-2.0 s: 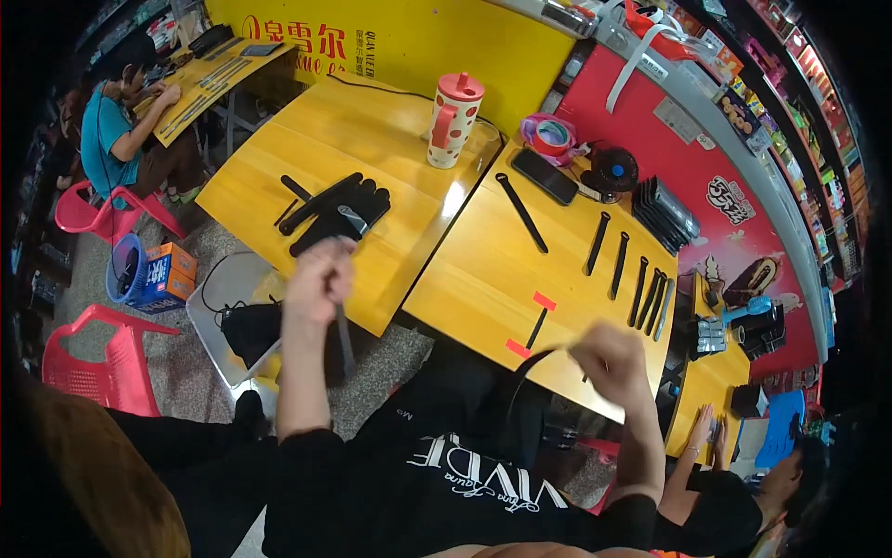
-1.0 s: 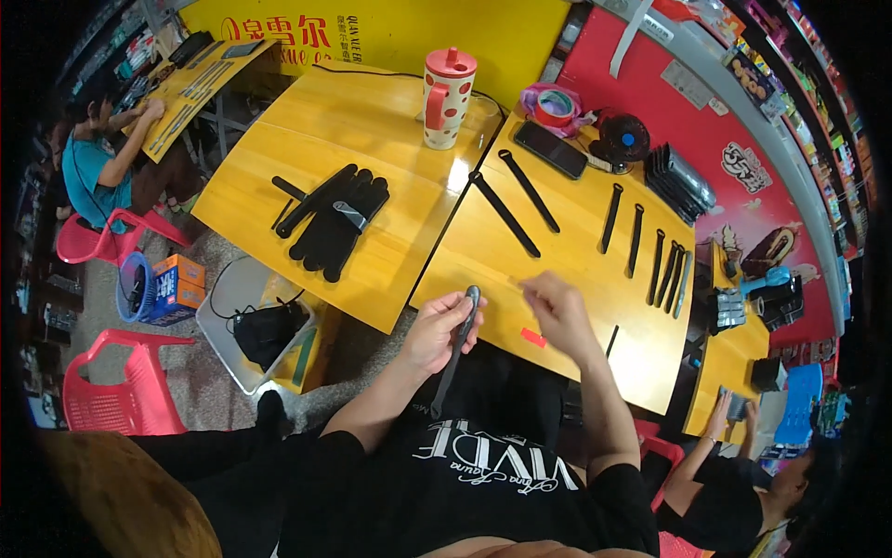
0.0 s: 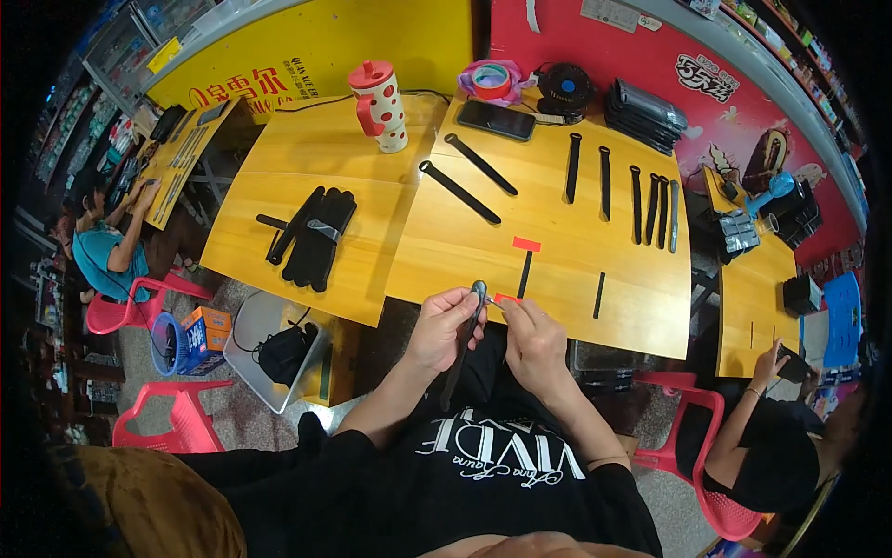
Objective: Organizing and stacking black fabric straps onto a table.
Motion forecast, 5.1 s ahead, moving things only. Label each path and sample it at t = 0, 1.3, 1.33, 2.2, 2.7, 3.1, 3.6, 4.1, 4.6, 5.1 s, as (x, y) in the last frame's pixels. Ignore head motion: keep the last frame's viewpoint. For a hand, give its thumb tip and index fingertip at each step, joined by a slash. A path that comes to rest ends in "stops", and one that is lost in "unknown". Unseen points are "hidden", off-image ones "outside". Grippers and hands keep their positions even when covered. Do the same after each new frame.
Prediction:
dark strap with white logo: (461, 346) (475, 309) (475, 309) (496, 333) (489, 317) (494, 319) (502, 327) (482, 351) (490, 374) (490, 384)
thin metal pick tool: (493, 303) (496, 308) (496, 309) hidden hidden (518, 320) (522, 326) (513, 326) hidden hidden
left hand: (474, 294)/(483, 302) (480, 302)/(488, 310) (481, 303)/(489, 312) (498, 335)/(499, 346) (487, 314)/(495, 327) (496, 315)/(506, 323) (501, 326)/(508, 334) (496, 317)/(513, 304) (516, 335)/(519, 335) (519, 338)/(519, 340)
right hand: (514, 327)/(507, 302) (513, 336)/(508, 305) (513, 335)/(508, 304) (518, 345)/(515, 319) (586, 306)/(579, 298) (527, 334)/(529, 329) (533, 337)/(533, 332) (521, 337)/(527, 341) (522, 336)/(525, 347) (515, 357)/(546, 341)

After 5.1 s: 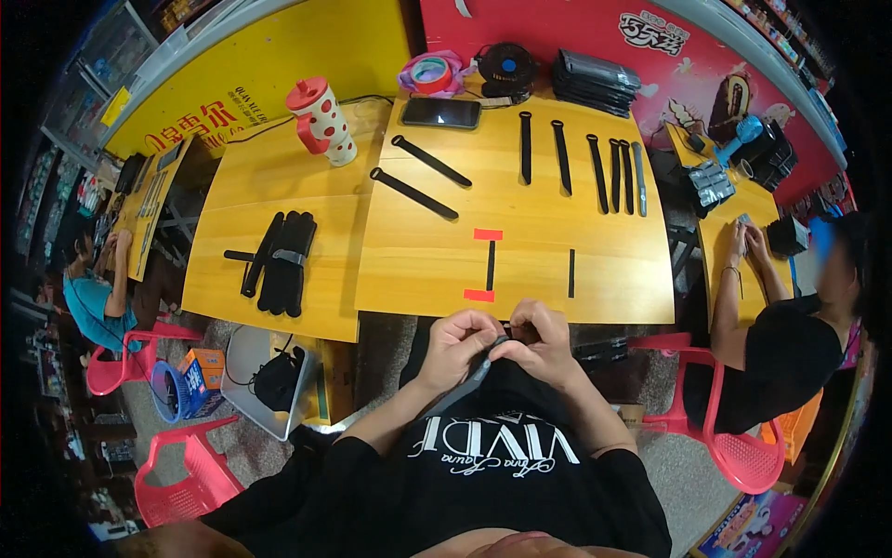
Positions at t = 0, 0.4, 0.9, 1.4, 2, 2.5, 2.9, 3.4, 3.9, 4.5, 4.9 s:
dark strap with white logo: (470, 382) (460, 384) (460, 353) (648, 364) (564, 346) (530, 339) (526, 351) (520, 330) (520, 276) (523, 259) (523, 259)
dark strap with white logo: hidden (456, 391) (425, 342) (265, 250) (402, 244) stops
thin metal pick tool: hidden hidden hidden hidden hidden (616, 279) (622, 248) (633, 258) stops
left hand: (491, 332)/(491, 333) (487, 334)/(489, 337) (400, 287)/(400, 285) (237, 226)/(242, 230) (479, 263)/(463, 254) (504, 357)/(515, 354) (510, 350)/(508, 345) (504, 330)/(502, 324) (470, 270)/(472, 258) (476, 259)/(467, 243) (474, 261)/(464, 246)
right hand: (489, 352)/(519, 331) (485, 360)/(497, 344) (486, 387)/(498, 378) (663, 386)/(668, 380) (599, 390)/(614, 383) (620, 291)/(619, 289) (630, 259)/(630, 255) (567, 332)/(562, 332) (586, 283)/(584, 283) (579, 265)/(586, 263) (581, 265)/(586, 264)

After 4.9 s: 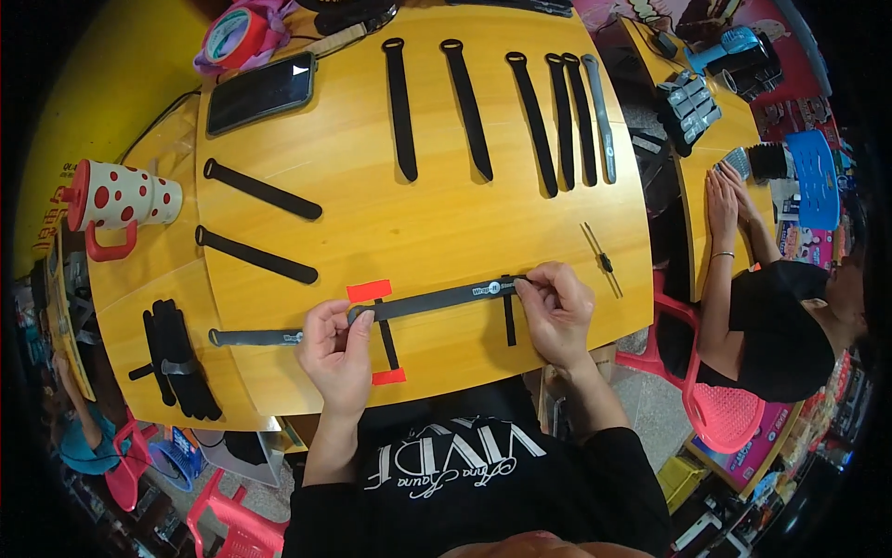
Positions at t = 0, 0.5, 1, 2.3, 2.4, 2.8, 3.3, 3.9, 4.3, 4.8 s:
dark strap with white logo: (436, 299) (436, 299) (437, 297) (439, 294) (441, 294) (438, 287) (422, 280) (442, 256) (440, 290) (442, 293)
dark strap with white logo: (263, 338) (263, 338) (263, 338) (263, 338) (263, 338) (263, 338) (263, 338) (282, 291) (272, 315) (377, 484)
left hand: (369, 317)/(348, 303) (368, 316)/(348, 303) (368, 315)/(350, 301) (378, 307)/(364, 303) (378, 306)/(365, 302) (365, 307)/(362, 297) (387, 328)/(374, 303) (233, 299)/(224, 293) (220, 321)/(217, 308) (321, 482)/(316, 479)
right hand: (525, 281)/(533, 283) (521, 279)/(531, 281) (522, 279)/(531, 282) (530, 276)/(535, 281) (532, 274)/(535, 281) (531, 273)/(534, 284) (492, 308)/(502, 276) (506, 296)/(516, 267) (378, 346)/(366, 311) (456, 445)/(432, 416)

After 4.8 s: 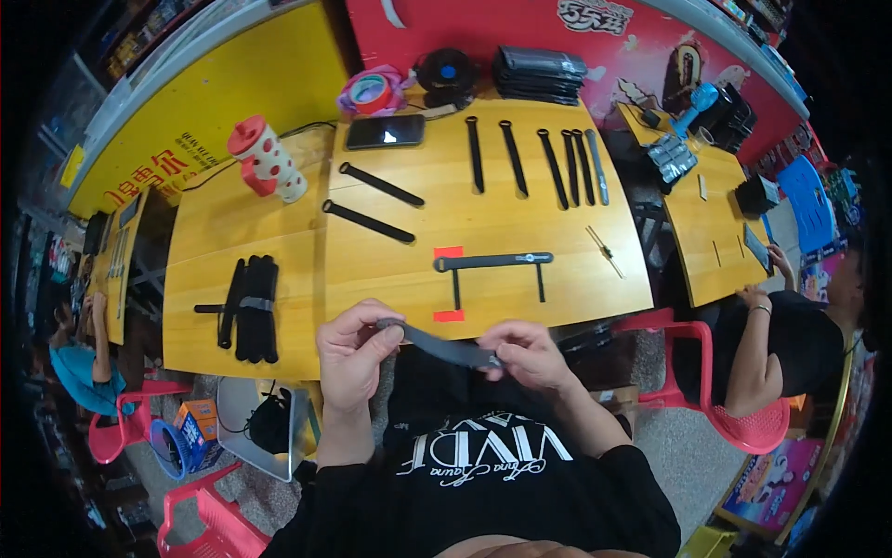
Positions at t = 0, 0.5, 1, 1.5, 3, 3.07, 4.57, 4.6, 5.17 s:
dark strap with white logo: (440, 349) (500, 282) (495, 276) (492, 277) (493, 277) (493, 277) (558, 263) (573, 260) (525, 332)
left hand: (398, 333)/(399, 321) (448, 291)/(449, 283) (436, 287)/(433, 272) (434, 289)/(431, 275) (434, 288)/(431, 276) (435, 288)/(433, 276) (493, 300)/(485, 276) (493, 300)/(485, 276) (532, 334)/(527, 323)
right hand: (500, 356)/(484, 330) (558, 287)/(560, 274) (552, 276)/(552, 266) (553, 275)/(555, 271) (552, 273)/(554, 272) (554, 274)/(555, 272) (575, 267)/(572, 268) (588, 259)/(585, 262) (544, 353)/(543, 351)

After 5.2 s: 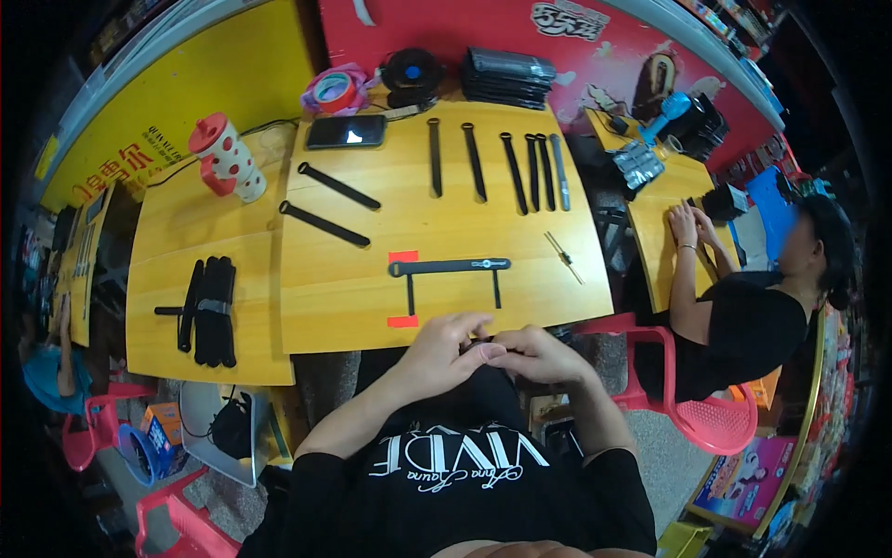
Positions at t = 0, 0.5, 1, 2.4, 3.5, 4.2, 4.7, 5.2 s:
dark strap with white logo: (482, 339) (460, 324) (457, 284) stops
left hand: (489, 340)/(485, 329) (409, 316)/(411, 311) (398, 290)/(397, 275) (391, 293)/(389, 279) (400, 289)/(397, 282) (401, 286)/(394, 282) (403, 287)/(393, 280) (389, 287)/(385, 277)
right hand: (502, 360)/(502, 357) (517, 324)/(516, 326) (520, 278)/(520, 273) stops

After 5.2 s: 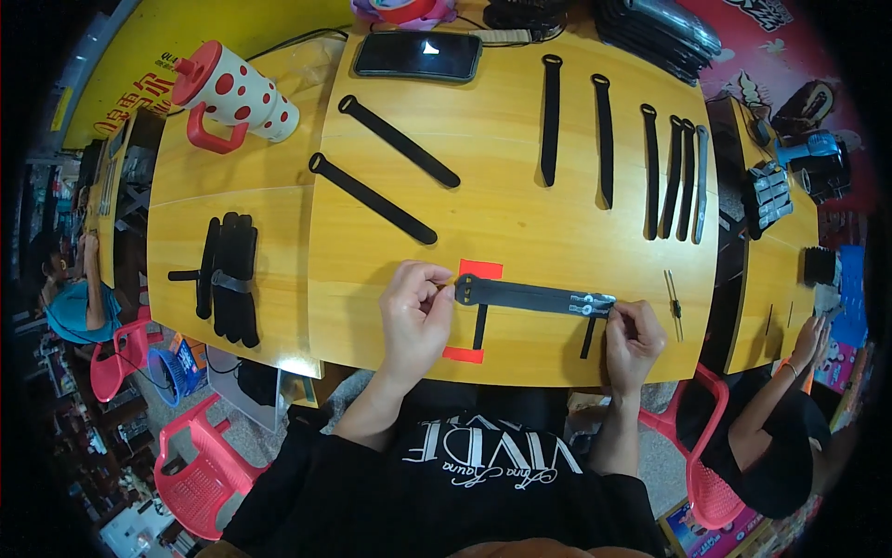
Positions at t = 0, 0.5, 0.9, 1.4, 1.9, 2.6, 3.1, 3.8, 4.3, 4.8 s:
dark strap with white logo: (534, 303) (537, 298) (537, 297) (537, 299) (496, 294) (601, 307) (607, 305) (590, 324) (549, 309) (472, 333)
left hand: (449, 291)/(445, 279) (466, 317)/(469, 289) (492, 337)/(502, 307) (495, 332)/(506, 304) (561, 320)/(594, 290) (582, 303)/(626, 269) (577, 297)/(623, 269) (579, 299)/(621, 268) (549, 281)/(593, 278) (555, 285)/(584, 280)
right hand: (619, 313)/(618, 311) (616, 309)/(615, 310) (511, 351)/(530, 312) (595, 333)/(620, 308) (606, 315)/(619, 304) (599, 314)/(607, 310) (608, 310)/(622, 301) (580, 329)/(594, 329) (567, 339)/(568, 339) (428, 398)/(416, 405)

